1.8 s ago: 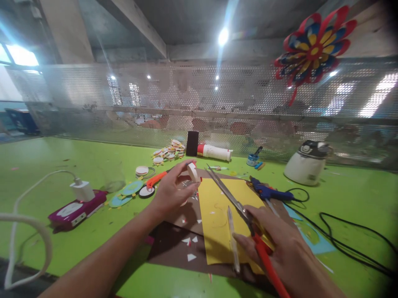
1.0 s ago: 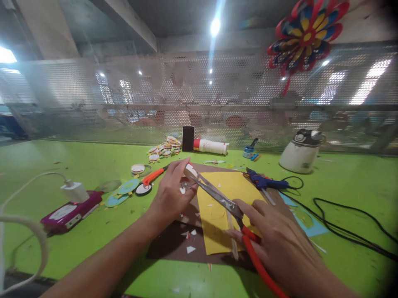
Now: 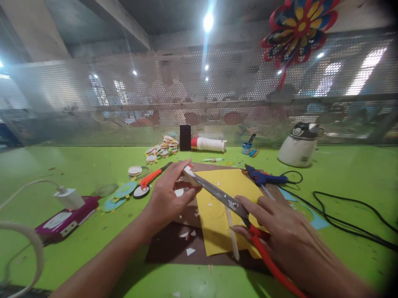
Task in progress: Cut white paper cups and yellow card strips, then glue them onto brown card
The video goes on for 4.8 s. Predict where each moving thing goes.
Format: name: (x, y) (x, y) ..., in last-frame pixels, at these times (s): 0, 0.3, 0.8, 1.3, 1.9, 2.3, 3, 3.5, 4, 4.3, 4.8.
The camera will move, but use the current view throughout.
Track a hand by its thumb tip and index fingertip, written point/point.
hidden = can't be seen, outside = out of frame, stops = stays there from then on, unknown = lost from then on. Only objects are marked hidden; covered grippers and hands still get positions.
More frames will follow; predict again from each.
large scissors with red and yellow handles: (243, 214) (242, 215) (243, 214) (243, 216) (243, 216) (243, 216) (243, 215) (243, 216) (242, 215) (253, 206) (251, 203)
right hand: (239, 227)/(236, 201) (244, 225)/(237, 203) (258, 223)/(238, 205) (256, 224)/(236, 206) (256, 227)/(235, 206) (255, 228)/(235, 206) (252, 224)/(235, 204) (255, 225)/(237, 206) (255, 225)/(235, 209) (260, 219)/(241, 206) (254, 210)/(240, 201)

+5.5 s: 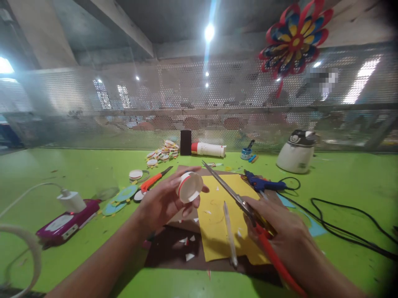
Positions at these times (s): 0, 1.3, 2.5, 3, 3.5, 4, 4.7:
large scissors with red and yellow handles: (250, 213) (243, 217) (244, 218) (246, 219) (248, 215) (249, 207) (243, 210)
white paper cup base with red trim: (190, 186) (184, 193) (185, 193) (185, 192) (182, 189) (184, 190) (198, 189)
left hand: (181, 179)/(199, 169) (176, 175)/(197, 192) (177, 174)/(200, 194) (179, 174)/(198, 195) (176, 172)/(195, 187) (172, 177)/(195, 182) (201, 204)/(202, 178)

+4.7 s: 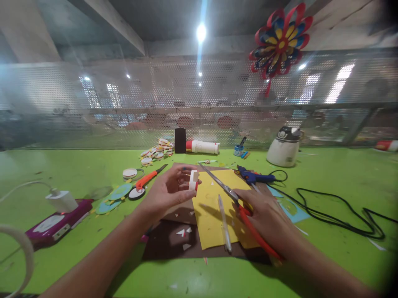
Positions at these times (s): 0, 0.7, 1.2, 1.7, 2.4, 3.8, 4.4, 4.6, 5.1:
large scissors with red and yellow handles: (236, 201) (233, 205) (241, 192) (244, 193) (245, 192) (229, 173) (226, 189) (226, 184) (228, 185)
white paper cup base with red trim: (193, 180) (190, 177) (185, 174) (182, 171) (187, 171) (202, 183) (207, 205) (208, 202) (185, 177)
left hand: (197, 194)/(198, 171) (197, 188)/(194, 165) (195, 183)/(185, 165) (191, 180)/(181, 162) (192, 178)/(184, 161) (204, 198)/(201, 169) (204, 191)/(214, 189) (203, 191)/(216, 194) (180, 170)/(190, 172)
right hand: (243, 206)/(230, 197) (240, 210)/(228, 201) (240, 197)/(240, 189) (246, 198)/(244, 190) (247, 197)/(245, 186) (215, 186)/(211, 174) (216, 204)/(208, 186) (216, 202)/(209, 182) (223, 185)/(222, 202)

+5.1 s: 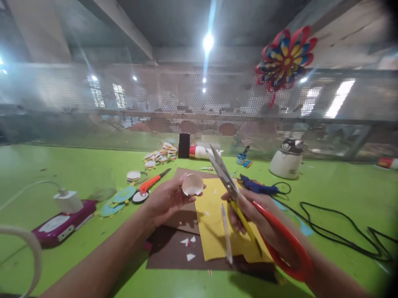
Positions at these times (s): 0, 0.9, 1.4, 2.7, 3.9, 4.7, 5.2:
large scissors with red and yellow handles: (236, 196) (228, 217) stops
white paper cup base with red trim: (192, 185) (186, 181) (187, 182) (187, 182) (186, 182) stops
left hand: (188, 177)/(197, 179) (182, 173)/(190, 175) (183, 174)/(192, 174) (182, 176)/(191, 174) (181, 176)/(190, 176) (183, 176)/(193, 176) (181, 174)/(190, 172)
right hand: (233, 196)/(230, 213) (227, 202)/(217, 226) (228, 201)/(218, 228) (230, 201)/(218, 230) (229, 207)/(219, 231) (229, 209)/(220, 233) (230, 206)/(216, 228)

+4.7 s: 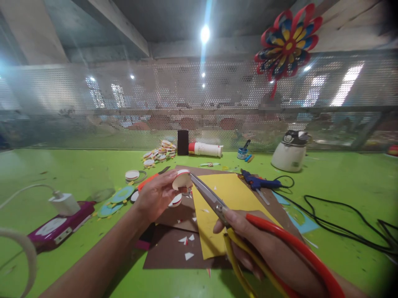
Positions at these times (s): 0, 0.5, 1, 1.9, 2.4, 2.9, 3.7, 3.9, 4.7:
white paper cup base with red trim: (182, 180) (180, 177) (178, 172) (180, 173) (180, 173) (178, 171) stops
left hand: (178, 174)/(188, 174) (176, 172)/(185, 170) (177, 174)/(181, 165) (180, 174)/(184, 167) (180, 176)/(184, 167) (178, 176)/(181, 164) (179, 179)/(178, 158) (181, 182)/(178, 157) (183, 182)/(182, 157)
right hand: (226, 208)/(217, 232) (226, 205)/(213, 227) (212, 226)/(217, 245) (210, 227)/(216, 242) (211, 230)/(214, 238) (213, 228)/(219, 245) (213, 228)/(216, 231) (213, 229)/(214, 228) (215, 231)/(215, 215)

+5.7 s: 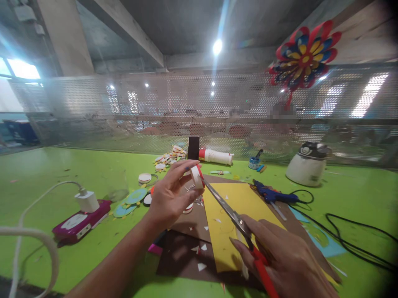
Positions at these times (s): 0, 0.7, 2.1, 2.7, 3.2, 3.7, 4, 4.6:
large scissors with red and yellow handles: (245, 231) (245, 228) hidden hidden hidden (249, 244) stops
white paper cup base with red trim: (197, 176) (197, 177) (191, 188) stops
left hand: (203, 190)/(201, 164) (202, 191)/(200, 165) (185, 178)/(198, 188) (186, 179)/(196, 188) (188, 180)/(196, 188) (190, 180)/(193, 188) (190, 180)/(193, 188) (192, 181)/(196, 188)

